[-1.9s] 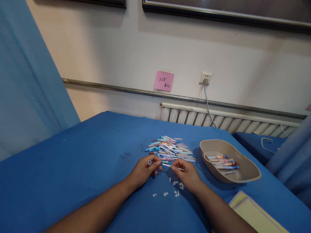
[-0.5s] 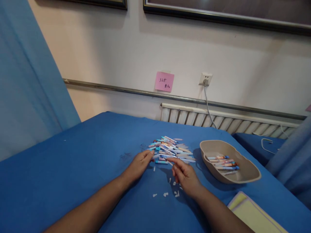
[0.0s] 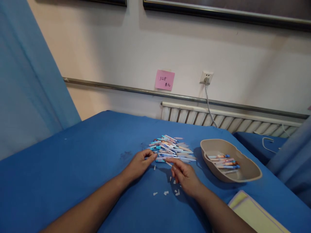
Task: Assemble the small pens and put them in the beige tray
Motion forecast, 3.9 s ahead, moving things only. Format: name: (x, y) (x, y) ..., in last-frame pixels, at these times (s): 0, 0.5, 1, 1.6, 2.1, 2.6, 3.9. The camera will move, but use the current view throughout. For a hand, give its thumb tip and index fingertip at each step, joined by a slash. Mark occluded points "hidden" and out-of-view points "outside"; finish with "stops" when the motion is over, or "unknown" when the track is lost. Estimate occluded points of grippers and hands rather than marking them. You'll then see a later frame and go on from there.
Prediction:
translucent pen barrel: (147, 158) (152, 164) (168, 180) (162, 165) (157, 162) (149, 154) (163, 160)
light blue pen section: (161, 161) (161, 161) (161, 161) (161, 161) (161, 161) (161, 161) (176, 156)
thin white pen refill: (169, 164) (165, 169) hidden hidden hidden hidden hidden
left hand: (158, 155)/(153, 162) (162, 165)/(159, 168) (173, 185)/(171, 185) (165, 168)/(166, 167) (161, 162)/(162, 162) (152, 153)/(153, 152) (163, 166)/(164, 165)
right hand: (172, 167)/(165, 161) (170, 171)/(167, 169) (175, 161)/(167, 162) (191, 148)/(185, 149) unknown

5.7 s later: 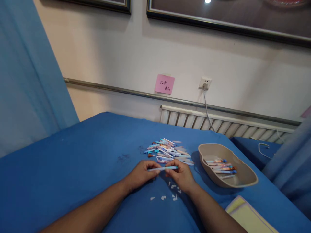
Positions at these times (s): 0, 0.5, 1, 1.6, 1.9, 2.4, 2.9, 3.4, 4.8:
translucent pen barrel: (155, 170) (155, 170) (155, 171) (161, 173) (159, 175) (156, 179) (155, 172) (145, 155) (160, 170)
light blue pen section: (171, 168) (171, 169) (166, 171) (171, 164) (173, 162) (172, 164) (162, 159) (152, 150) (168, 164)
left hand: (162, 173)/(163, 173) (162, 172)/(163, 173) (163, 172)/(163, 173) (164, 174)/(164, 176) (166, 171)/(166, 176) (164, 170)/(164, 180) (160, 164)/(159, 169) (149, 158)/(151, 157) (164, 167)/(163, 176)
right hand: (165, 170)/(166, 169) (165, 170)/(167, 172) (165, 169)/(167, 176) (164, 168)/(165, 169) (165, 166)/(168, 169) (165, 169)/(165, 169) (171, 162)/(166, 164) (170, 160)/(168, 165) (180, 155)/(178, 153)

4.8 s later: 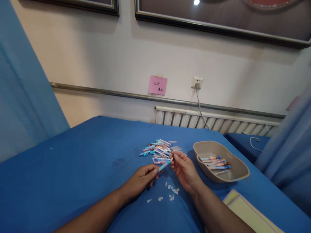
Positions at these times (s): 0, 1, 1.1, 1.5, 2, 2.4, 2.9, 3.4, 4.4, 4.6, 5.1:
left hand: (160, 169)/(160, 178) (159, 168)/(156, 177) (159, 167)/(156, 176) (159, 169)/(156, 176) (158, 168)/(156, 176) (159, 170)/(158, 171) (160, 171)/(158, 171) (158, 169)/(157, 168) (157, 170)/(158, 171) (159, 173)/(159, 176) (159, 171)/(158, 175)
right hand: (175, 156)/(173, 153) (173, 157)/(174, 154) (173, 157)/(174, 154) (173, 157)/(173, 153) (173, 158)/(173, 154) (175, 157)/(175, 154) (174, 158)/(173, 156) (172, 159)/(172, 156) (169, 159)/(170, 163) (170, 158)/(172, 163) (178, 155)/(171, 156)

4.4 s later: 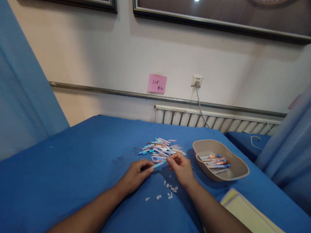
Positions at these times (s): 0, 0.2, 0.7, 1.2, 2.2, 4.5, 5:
left hand: (155, 168)/(156, 170) (157, 171)/(157, 175) (158, 170)/(156, 174) (157, 170)/(156, 174) (157, 169)/(156, 174) (209, 153)/(209, 153) (186, 144)/(186, 144)
right hand: (168, 158)/(169, 161) (168, 157)/(171, 162) (176, 154)/(169, 155) (170, 156)/(170, 161) (177, 153)/(170, 156) unknown

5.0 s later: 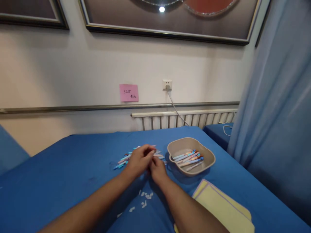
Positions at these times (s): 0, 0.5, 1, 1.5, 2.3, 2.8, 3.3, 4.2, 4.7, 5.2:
thin white pen refill: hidden hidden hidden hidden (143, 181) (142, 181) (142, 180) (142, 176) (143, 166) (139, 174)
pink patterned pen section: hidden (131, 178) (131, 178) (134, 176) (136, 187) (136, 187) (138, 185) hidden hidden hidden
left hand: (156, 152)/(157, 152) (118, 175)/(121, 175) (124, 186)/(129, 186) (127, 180)/(132, 176) (130, 183)/(134, 181) (130, 183)/(134, 182) (132, 197)/(140, 195) (131, 193)/(137, 188) (131, 189)/(137, 182) (134, 190)/(134, 189)

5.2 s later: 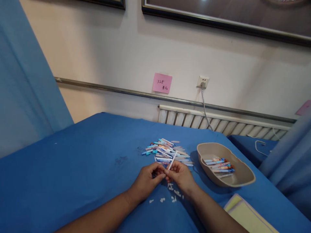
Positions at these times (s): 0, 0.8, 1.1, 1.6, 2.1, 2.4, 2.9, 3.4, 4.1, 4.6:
thin white pen refill: (172, 162) (181, 160) (180, 161) (178, 161) (175, 163) (175, 164) (177, 161) (186, 156) (186, 156) (190, 153)
left hand: (166, 175)/(165, 174) (166, 171)/(164, 169) (166, 172)/(163, 170) (166, 172)/(164, 171) (166, 171)/(163, 169) (166, 170)/(163, 168) (164, 165)/(163, 168) (154, 157)/(153, 158) (157, 162)/(156, 161) (158, 163)/(158, 163)
right hand: (164, 170)/(169, 171) (172, 162)/(169, 165) (173, 161)/(172, 165) (172, 162)/(171, 165) (168, 166)/(169, 168) (168, 166)/(168, 169) (172, 163)/(171, 164) (181, 155)/(180, 157) (181, 155)/(180, 157) (184, 153)/(184, 155)

